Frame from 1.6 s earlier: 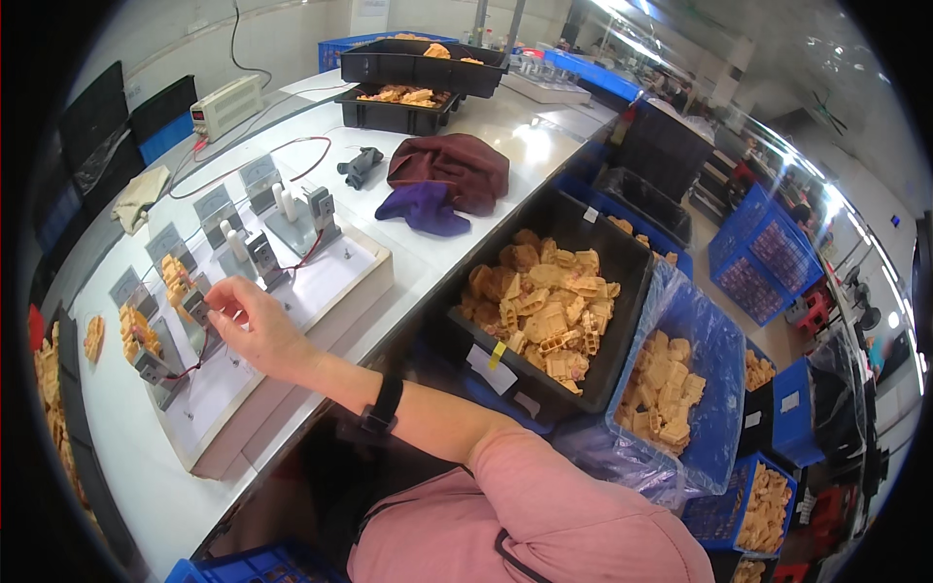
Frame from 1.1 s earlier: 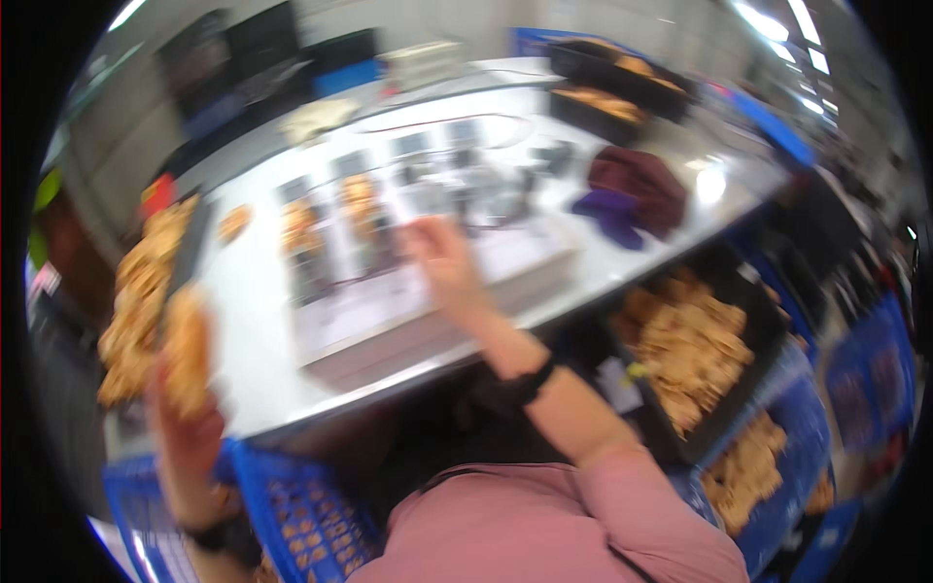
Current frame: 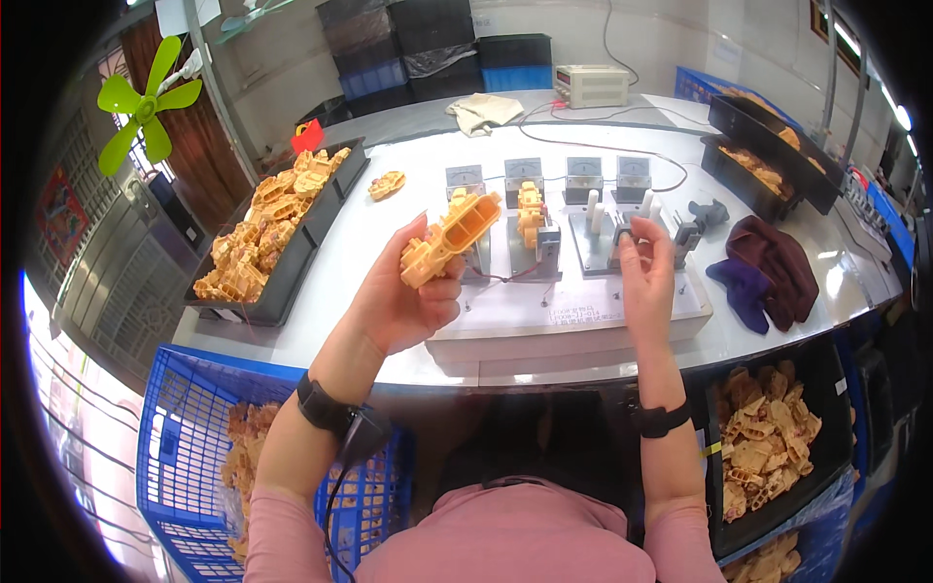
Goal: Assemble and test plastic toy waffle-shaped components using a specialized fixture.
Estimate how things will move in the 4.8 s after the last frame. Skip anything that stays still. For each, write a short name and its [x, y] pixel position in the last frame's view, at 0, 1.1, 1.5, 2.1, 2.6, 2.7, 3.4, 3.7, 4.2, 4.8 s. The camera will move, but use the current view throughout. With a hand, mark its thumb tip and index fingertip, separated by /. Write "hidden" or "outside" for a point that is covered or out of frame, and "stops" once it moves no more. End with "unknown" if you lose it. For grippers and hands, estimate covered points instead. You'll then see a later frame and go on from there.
orange plastic toy gearbox: [448, 240] [513, 193] [512, 180] [587, 193] [576, 190] [597, 198] [600, 212] stops
gray sliding contact block: [622, 240] [620, 243] [617, 243] [617, 243] [601, 238] [615, 240] [627, 241] stops
left hand: [415, 214]/[454, 235] [463, 178]/[496, 167] [454, 171]/[508, 180] [593, 171]/[572, 153] [584, 216]/[582, 207] [600, 212]/[588, 180] [428, 309]/[432, 302] [451, 326]/[455, 309] stops
right hand: [623, 242]/[631, 223] [617, 253]/[624, 236] [613, 254]/[621, 236] [615, 252]/[615, 257] [596, 247]/[598, 242] [606, 251]/[617, 233] [633, 281]/[638, 275] [633, 298]/[635, 295] stops

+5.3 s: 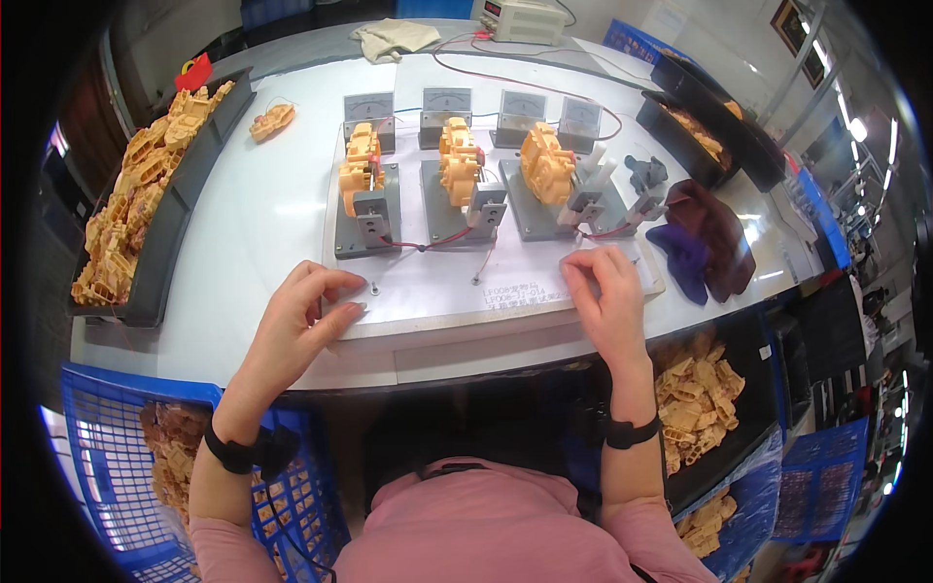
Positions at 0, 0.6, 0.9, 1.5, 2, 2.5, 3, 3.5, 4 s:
left hand: [351, 311]/[355, 289] [349, 312]/[354, 291] [348, 311]/[354, 291] [347, 313]/[353, 293] [364, 303]/[368, 279] [372, 299]/[373, 283] stops
right hand: [569, 270]/[573, 267] [569, 271]/[573, 266] [568, 269]/[573, 267] [567, 270]/[573, 267] [520, 277]/[522, 266] [484, 284]/[485, 277] [584, 268]/[585, 247] [578, 273]/[576, 263] [576, 260]/[579, 257]

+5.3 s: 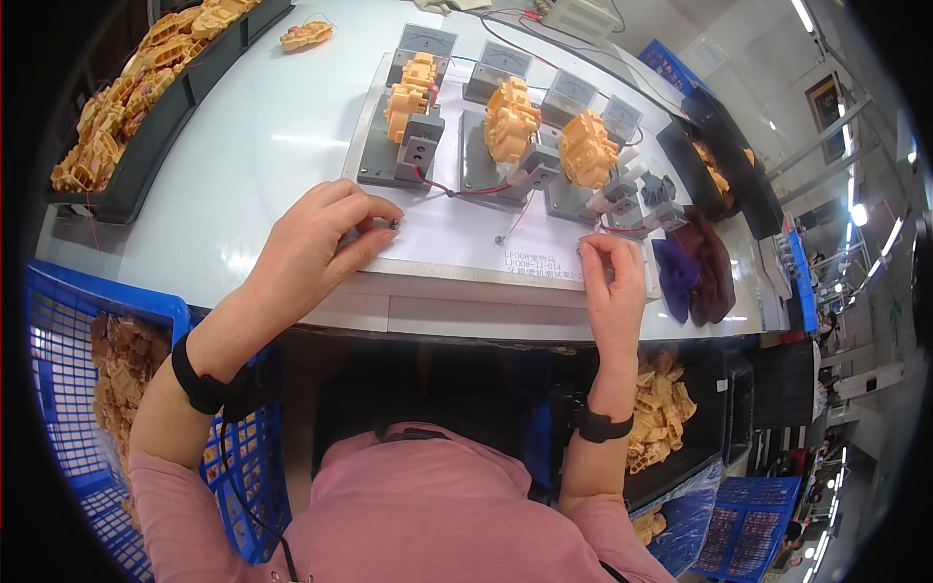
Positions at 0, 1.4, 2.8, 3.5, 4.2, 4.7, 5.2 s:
left hand: [384, 237]/[386, 222] [382, 239]/[391, 220] [384, 226]/[382, 219] [368, 230]/[366, 223] [330, 226]/[334, 221] [333, 226]/[338, 221] [335, 227]/[342, 220]
right hand: [587, 249]/[591, 243] [507, 239]/[513, 236] [590, 250]/[592, 247] [577, 243]/[581, 242] [563, 249]/[576, 248] stops

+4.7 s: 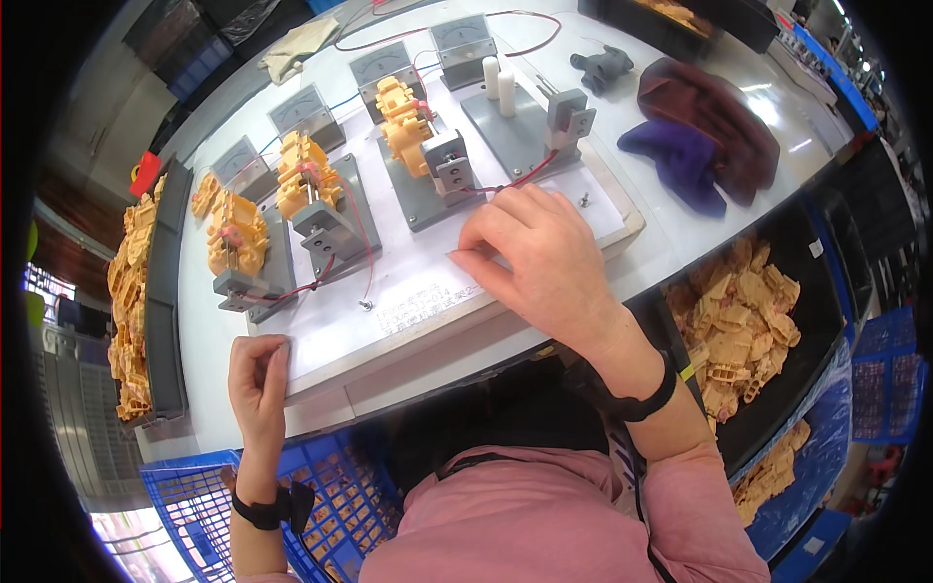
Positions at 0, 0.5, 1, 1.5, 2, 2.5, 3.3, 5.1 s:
orange plastic toy gearbox: [404, 125] [404, 125] [404, 125] [404, 125] [404, 125] [419, 133] [167, 344] hidden
gray sliding contact block: [450, 163] [450, 163] [450, 163] [450, 163] [450, 163] [451, 163] [493, 166] hidden
left hand: [280, 351]/[281, 346] [282, 351]/[282, 343] [285, 348]/[285, 340] [289, 345]/[288, 334] [279, 332]/[257, 282] [403, 166]/[442, 90] [172, 354]/[153, 336] [195, 334]/[204, 309]
right hand: [464, 255]/[479, 249] [466, 254]/[481, 246] [471, 252]/[485, 243] [478, 238]/[487, 233] [471, 212]/[494, 173] [447, 201]/[457, 150] [517, 191]/[521, 152] [419, 270]/[421, 266]

